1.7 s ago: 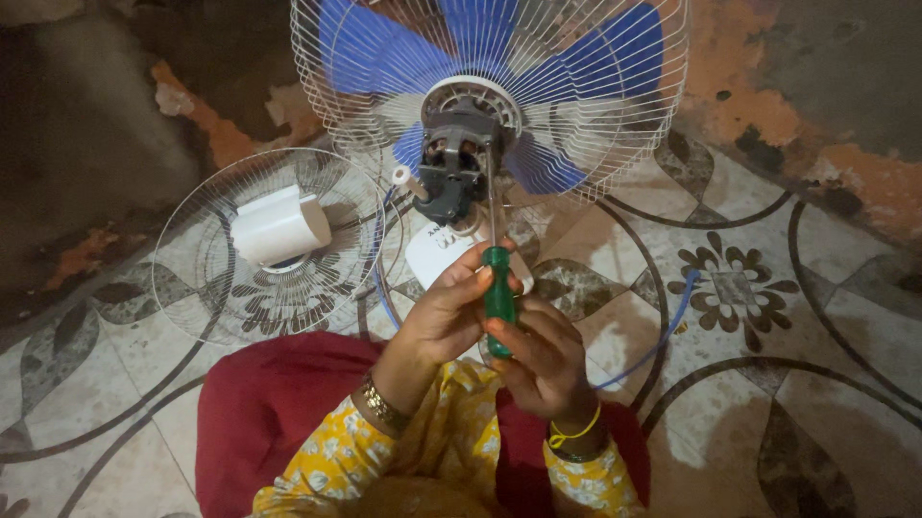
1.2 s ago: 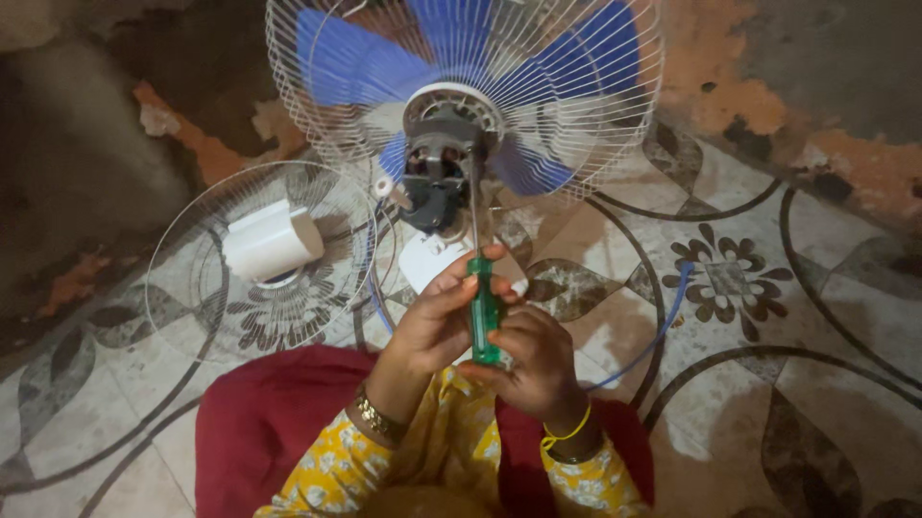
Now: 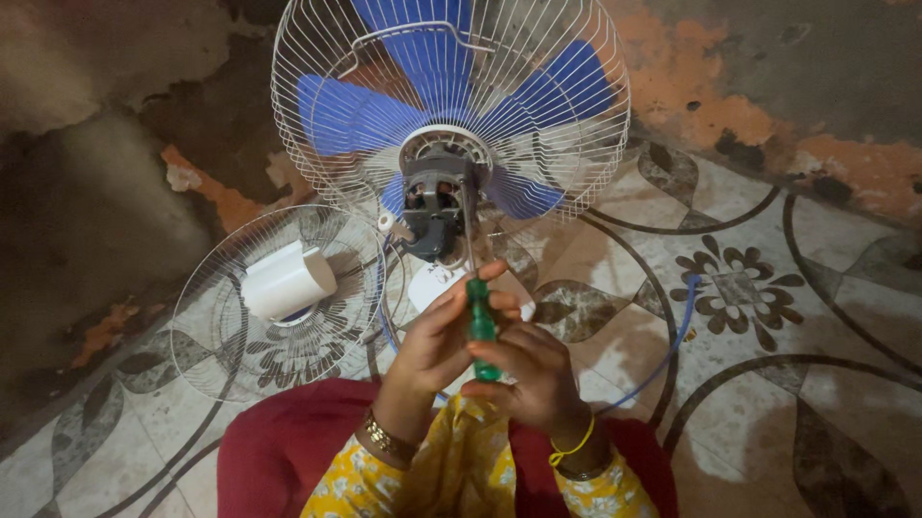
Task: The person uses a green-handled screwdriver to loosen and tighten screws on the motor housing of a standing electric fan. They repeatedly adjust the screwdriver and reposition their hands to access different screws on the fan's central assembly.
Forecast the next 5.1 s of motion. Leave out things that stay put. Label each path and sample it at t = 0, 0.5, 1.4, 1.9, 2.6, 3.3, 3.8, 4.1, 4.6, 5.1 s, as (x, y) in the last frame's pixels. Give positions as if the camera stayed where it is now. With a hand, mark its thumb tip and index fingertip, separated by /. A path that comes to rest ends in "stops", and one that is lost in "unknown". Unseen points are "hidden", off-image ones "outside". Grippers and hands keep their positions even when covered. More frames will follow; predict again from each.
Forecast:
left hand: (458, 296)/(496, 271) (472, 309)/(488, 281) (468, 301)/(494, 270) (470, 301)/(493, 276) (470, 300)/(485, 278) (468, 296)/(482, 284) (459, 300)/(486, 278) (466, 295)/(474, 282) (472, 299)/(482, 286) (464, 295)/(497, 280)
right hand: (464, 393)/(479, 346) (479, 392)/(482, 342) (474, 397)/(471, 353) (473, 396)/(497, 335) (470, 392)/(485, 339) (466, 395)/(481, 344) (476, 382)/(491, 347) (472, 383)/(468, 347) (469, 392)/(503, 340) (473, 392)/(501, 337)

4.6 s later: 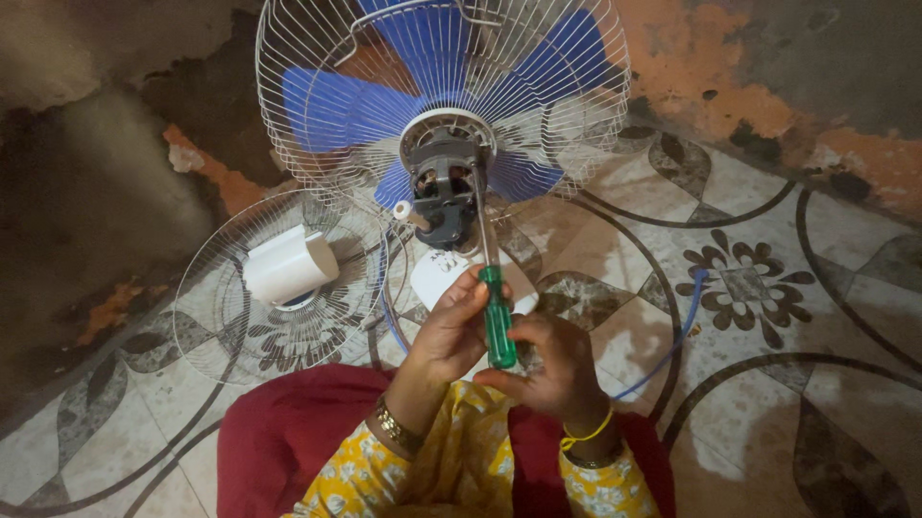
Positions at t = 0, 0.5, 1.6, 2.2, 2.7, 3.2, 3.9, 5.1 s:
left hand: (482, 286)/(492, 273) (473, 282)/(508, 267) (496, 283)/(500, 279) (490, 287)/(503, 268) (484, 291)/(510, 263) (477, 292)/(503, 269) (477, 286)/(508, 265) (487, 277)/(500, 265)

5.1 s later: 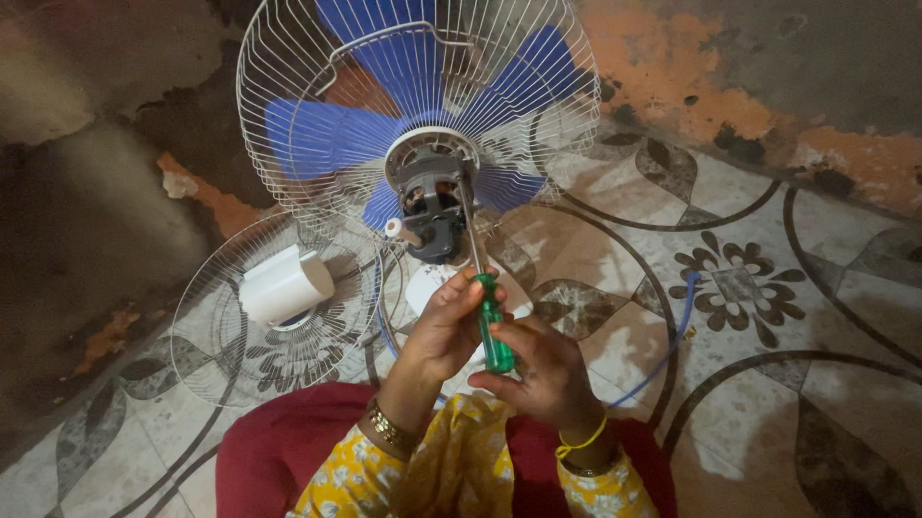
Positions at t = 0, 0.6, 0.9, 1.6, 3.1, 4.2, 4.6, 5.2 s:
green-handled screwdriver: (484, 283) (484, 285) (476, 289) (490, 279) (492, 275) (504, 263) (504, 266) (516, 267)
left hand: (476, 287)/(490, 274) (478, 285)/(490, 276) (480, 289)/(483, 283) (479, 279)/(496, 270) (477, 283)/(492, 278) (496, 265)/(508, 264) (497, 265)/(512, 254) (515, 275)/(527, 250)
right hand: (473, 385)/(501, 331) (475, 380)/(506, 326) (470, 390)/(477, 348) (474, 368)/(501, 323) (481, 363)/(505, 309) (499, 337)/(537, 299) (502, 331)/(519, 293) (520, 317)/(530, 285)

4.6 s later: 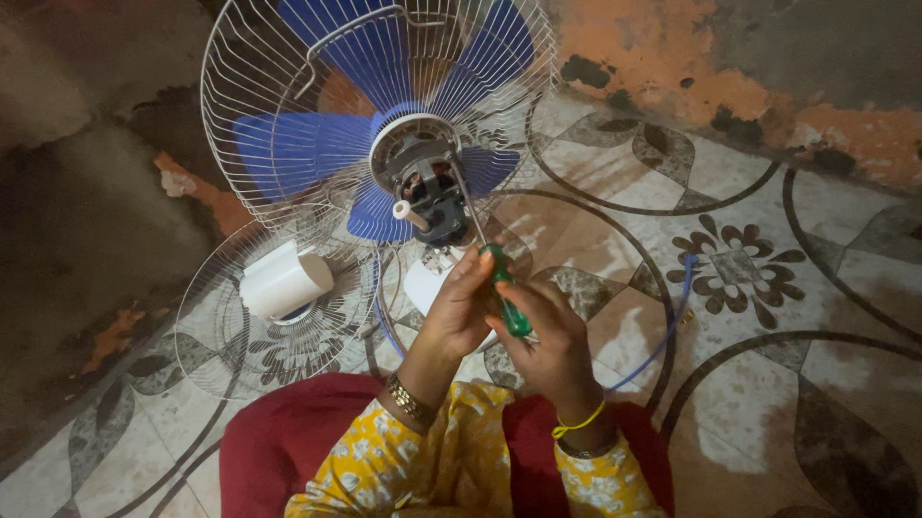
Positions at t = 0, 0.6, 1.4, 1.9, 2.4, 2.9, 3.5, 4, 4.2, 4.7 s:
green-handled screwdriver: (493, 255) (504, 255) (501, 254) (494, 257) (509, 248) (510, 245) (507, 251) (502, 255) (499, 256) (484, 264)
left hand: (486, 254)/(501, 243) (504, 263)/(516, 238) (493, 263)/(511, 235) (479, 265)/(499, 240) (497, 261)/(520, 262) (477, 247)/(470, 214) (483, 228)/(453, 184) (478, 242)/(454, 185) (477, 236)/(445, 181) (471, 242)/(451, 187)
right hand: (492, 319)/(507, 281) (509, 305)/(518, 273) (502, 305)/(510, 269) (492, 315)/(497, 273) (520, 294)/(534, 275) (521, 294)/(535, 281) (520, 299)/(533, 287) (515, 304)/(525, 291) (512, 306)/(520, 295) (502, 321)/(490, 313)

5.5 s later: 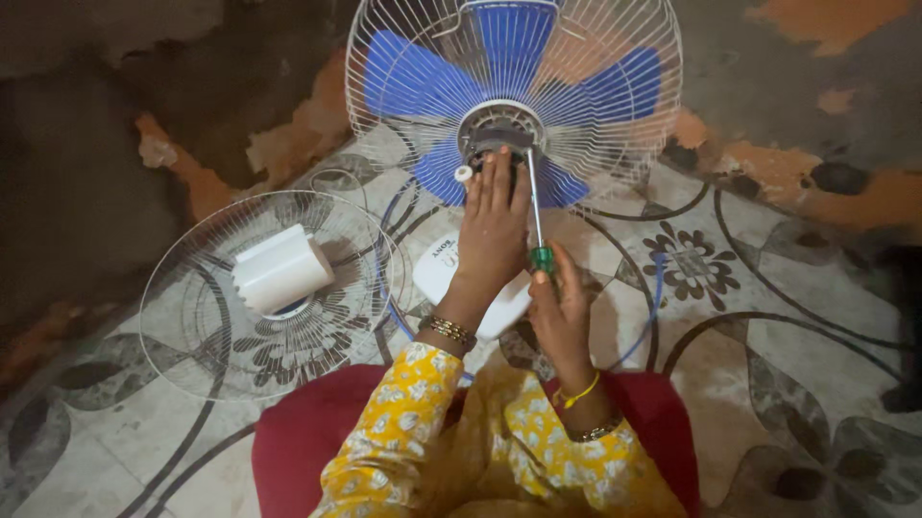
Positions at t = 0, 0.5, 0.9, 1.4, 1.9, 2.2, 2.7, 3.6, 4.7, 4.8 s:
green-handled screwdriver: (542, 252) (544, 259) (542, 255) (551, 238) (564, 242) (600, 225) (611, 237) (587, 256) (598, 250) (599, 248)
electric fan with blue blades: (501, 135) (509, 137) (509, 138) (505, 147) (505, 147) (489, 162) (494, 163) stops
left hand: (521, 221)/(519, 162) (520, 231)/(519, 169) (526, 226)/(521, 166) (514, 217)/(515, 205) (568, 220)/(564, 229) (557, 175)/(541, 178) (530, 182)/(524, 148) (531, 198)/(535, 153) (547, 238)/(522, 152) (549, 236)/(525, 152)
right hand: (538, 276)/(547, 244) (539, 279)/(547, 251) (547, 276)/(537, 260) (566, 251)/(555, 253) (591, 239)/(563, 245) (608, 249)/(613, 220) (617, 263)/(620, 236) (600, 255)/(595, 249) (604, 272)/(609, 234) (601, 273)/(604, 238)

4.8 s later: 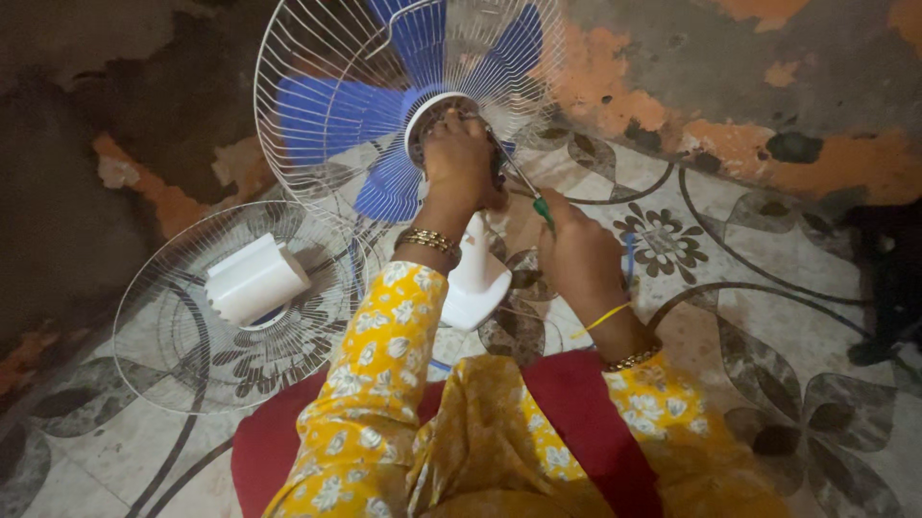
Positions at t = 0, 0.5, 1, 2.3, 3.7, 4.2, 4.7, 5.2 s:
green-handled screwdriver: (542, 204) (536, 210) (527, 212) (516, 211) (531, 221) (520, 206) (537, 192) (549, 196)
electric fan with blue blades: (438, 129) (444, 126) (441, 130) (462, 122) (451, 120) (451, 120) (430, 126) (432, 136)
left hand: (498, 203)/(465, 122) (492, 207)/(467, 119) (489, 208)/(466, 120) (458, 210)/(461, 117) (509, 218)/(506, 190) (509, 244)/(530, 233) (457, 146)/(444, 127) (493, 169)/(478, 128)
right hand: (546, 229)/(545, 194) (537, 222)/(535, 207) (520, 220)/(526, 209) (522, 223)/(521, 206) (540, 245)/(539, 227) (519, 246)/(519, 224) (560, 227)/(546, 186) (564, 230)/(564, 190)

